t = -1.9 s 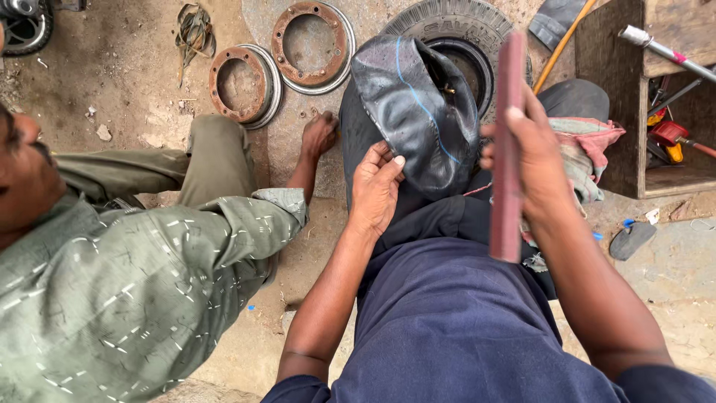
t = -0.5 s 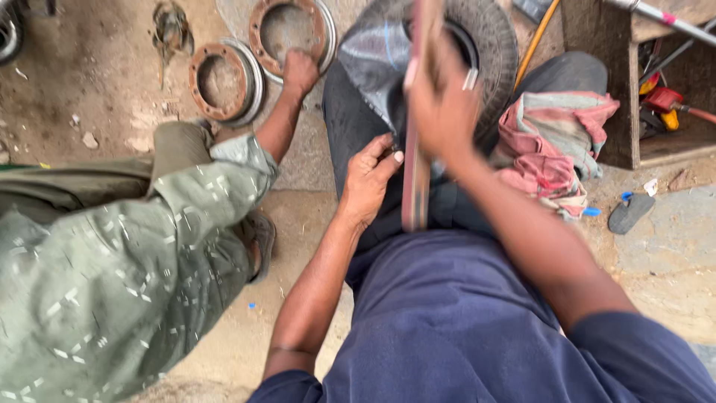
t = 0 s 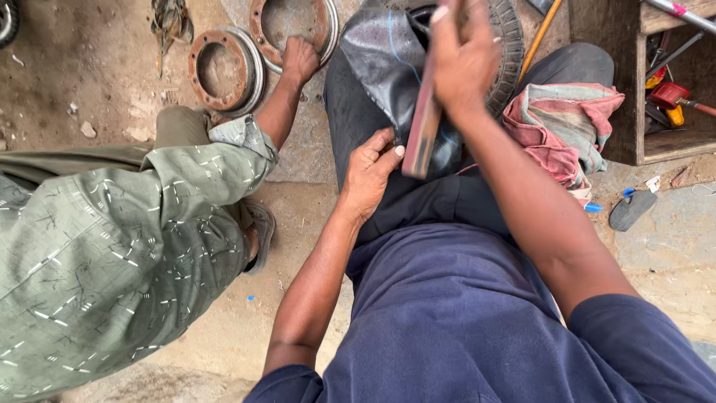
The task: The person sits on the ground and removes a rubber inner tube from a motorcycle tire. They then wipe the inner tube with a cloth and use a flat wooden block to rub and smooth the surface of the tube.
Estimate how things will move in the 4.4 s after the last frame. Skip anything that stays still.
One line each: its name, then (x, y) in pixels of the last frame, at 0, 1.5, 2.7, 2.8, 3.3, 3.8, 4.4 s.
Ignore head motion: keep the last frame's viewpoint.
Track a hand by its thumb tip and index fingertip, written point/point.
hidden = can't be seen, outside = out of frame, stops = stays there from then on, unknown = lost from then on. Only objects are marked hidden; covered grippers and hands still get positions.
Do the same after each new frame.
flat wooden sanding block: (434, 67) (415, 147) (457, 100) (422, 153) (415, 137) (420, 104) (451, 86)
black rubber inner tube: (394, 73) (382, 66) (395, 86) (384, 74) (379, 73) (387, 68) (398, 86)
left hand: (400, 152)/(402, 136) (401, 151)/(401, 134) (400, 160)/(403, 142) (400, 159)/(405, 141) (403, 162)/(407, 145) (402, 166)/(405, 144) (401, 167)/(404, 137)
right hand: (443, 19)/outside (438, 60)/(453, 29) (467, 36)/(489, 1) (432, 70)/(453, 32) (412, 92)/(426, 58) (418, 53)/(432, 29) (465, 24)/(474, 13)

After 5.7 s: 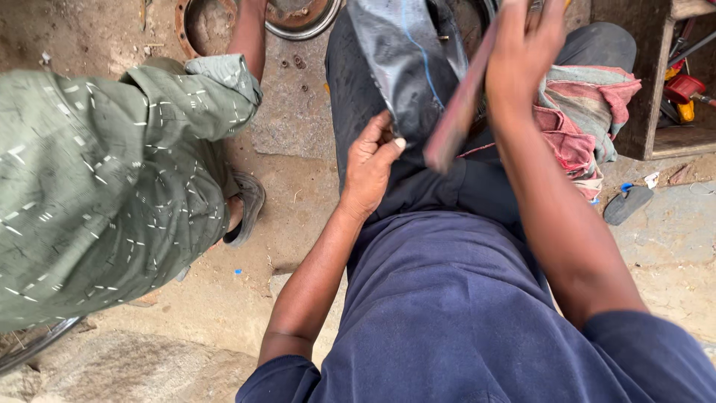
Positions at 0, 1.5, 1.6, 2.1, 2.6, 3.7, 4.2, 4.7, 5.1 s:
flat wooden sanding block: (475, 73) (415, 123) (433, 78) (449, 79) (467, 81) (429, 75) (447, 59) (457, 53) (457, 44)
black rubber inner tube: (405, 62) (387, 51) (406, 68) (413, 65) (416, 70) (399, 45) (404, 55) (403, 55) (405, 46)
right hand: (490, 3)/(492, 24) (426, 70)/(436, 47) (451, 6)/(461, 30) unknown

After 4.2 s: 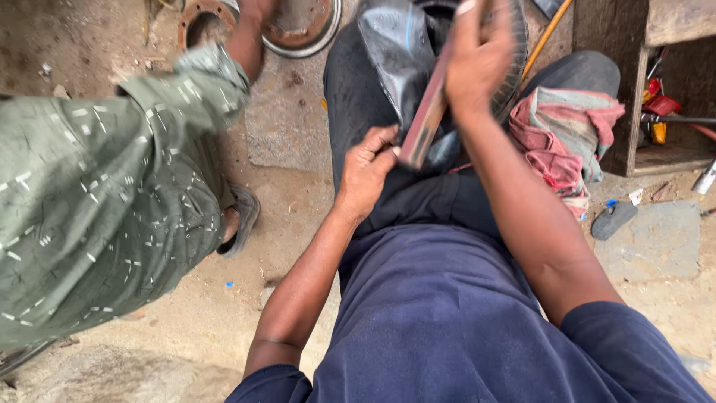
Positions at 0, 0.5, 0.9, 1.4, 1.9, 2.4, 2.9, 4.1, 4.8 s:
flat wooden sanding block: (444, 73) (455, 67) (454, 58) (457, 80) (441, 108) (415, 127) (407, 124) (453, 79) (415, 92)
black rubber inner tube: (403, 67) (402, 67) (404, 58) (401, 67) (401, 63) (391, 49) (383, 51) (403, 59) (392, 43)
left hand: (397, 150)/(402, 129) (395, 146)/(398, 120) (394, 147)/(401, 124) (392, 143)/(401, 118) (394, 139)/(400, 122) (394, 136)/(398, 125) (395, 138)/(402, 115) (394, 129)/(391, 105) (393, 135)/(400, 107)
right hand: (467, 9)/outside outside outside outside (458, 61)/(478, 27) (426, 91)/(444, 59) (407, 89)/(425, 62) (452, 34)/(463, 16) (426, 30)/outside

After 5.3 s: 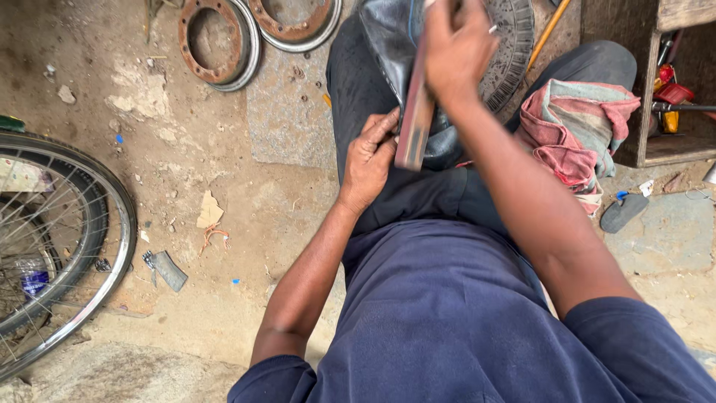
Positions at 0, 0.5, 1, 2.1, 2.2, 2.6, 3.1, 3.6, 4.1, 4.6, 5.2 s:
flat wooden sanding block: (424, 69) (432, 58) (445, 48) (411, 131) (407, 91) (403, 129) (405, 107) (401, 87) (412, 65) (473, 118) (415, 74)
black rubber inner tube: (395, 56) (401, 58) (404, 55) (393, 46) (385, 42) (380, 50) (381, 51) (376, 42) (386, 61) (405, 61) (385, 25)
left hand: (394, 140)/(399, 108) (391, 136)/(398, 108) (392, 135)/(395, 107) (392, 133)/(396, 104) (391, 135)/(400, 113) (387, 133)/(398, 103) (389, 138)/(400, 125) (384, 127)/(391, 120) (390, 124)/(396, 119) (397, 124)/(389, 95) (388, 125)/(391, 112)
right hand: outside outside outside (418, 79)/(438, 50) (416, 38)/(431, 27) (394, 106)/(416, 66) (397, 85)/(421, 46) (392, 43)/(417, 4) (407, 10)/outside (483, 75)/(493, 44) (408, 43)/outside

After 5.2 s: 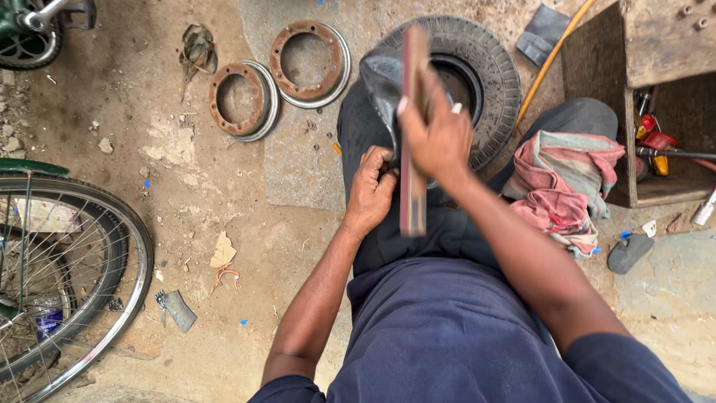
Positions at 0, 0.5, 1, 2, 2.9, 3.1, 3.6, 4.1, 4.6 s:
flat wooden sanding block: (414, 131) (421, 107) (431, 105) (441, 121) (413, 137) (441, 97) (442, 103) (442, 112) (443, 123)
black rubber inner tube: (388, 92) (395, 104) (401, 105) (403, 103) (392, 91) (404, 103) stops
left hand: (390, 173)/(393, 162) (387, 175)/(391, 163) (387, 178)/(395, 162) (387, 168)/(388, 146) (401, 163)/(403, 140) (398, 166)/(395, 141) (395, 163)/(394, 139) (393, 164)/(393, 138) (394, 167)/(388, 135)
right hand: (407, 107)/(433, 70) (420, 78)/(449, 45) (435, 66)/(468, 33) (448, 88)/(483, 55) (401, 127)/(423, 84) (448, 50)/(472, 36) (453, 62)/(491, 35) (447, 84)/(476, 54) (446, 91)/(477, 60)

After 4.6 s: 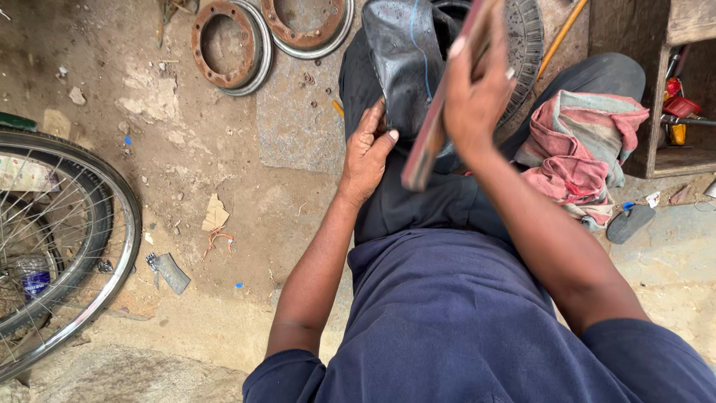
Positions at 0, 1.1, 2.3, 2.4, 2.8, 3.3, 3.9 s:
flat wooden sanding block: (450, 87) (402, 123) (446, 67) (452, 95) (449, 69) (457, 73) (428, 119)
black rubber inner tube: (407, 67) (422, 61) (404, 69) (402, 70) (405, 70) (406, 71) (400, 64)
left hand: (392, 136)/(386, 100) (392, 138)/(397, 104) (395, 135)/(400, 128) (393, 135)/(401, 122) (398, 135)/(403, 125) (398, 135)/(398, 123) (398, 134)/(397, 130)
right hand: (455, 49)/(492, 11) (395, 105)/(421, 55) (460, 13)/outside (463, 65)/(494, 32) (456, 17)/outside (469, 26)/(504, 2) (422, 105)/(450, 66)

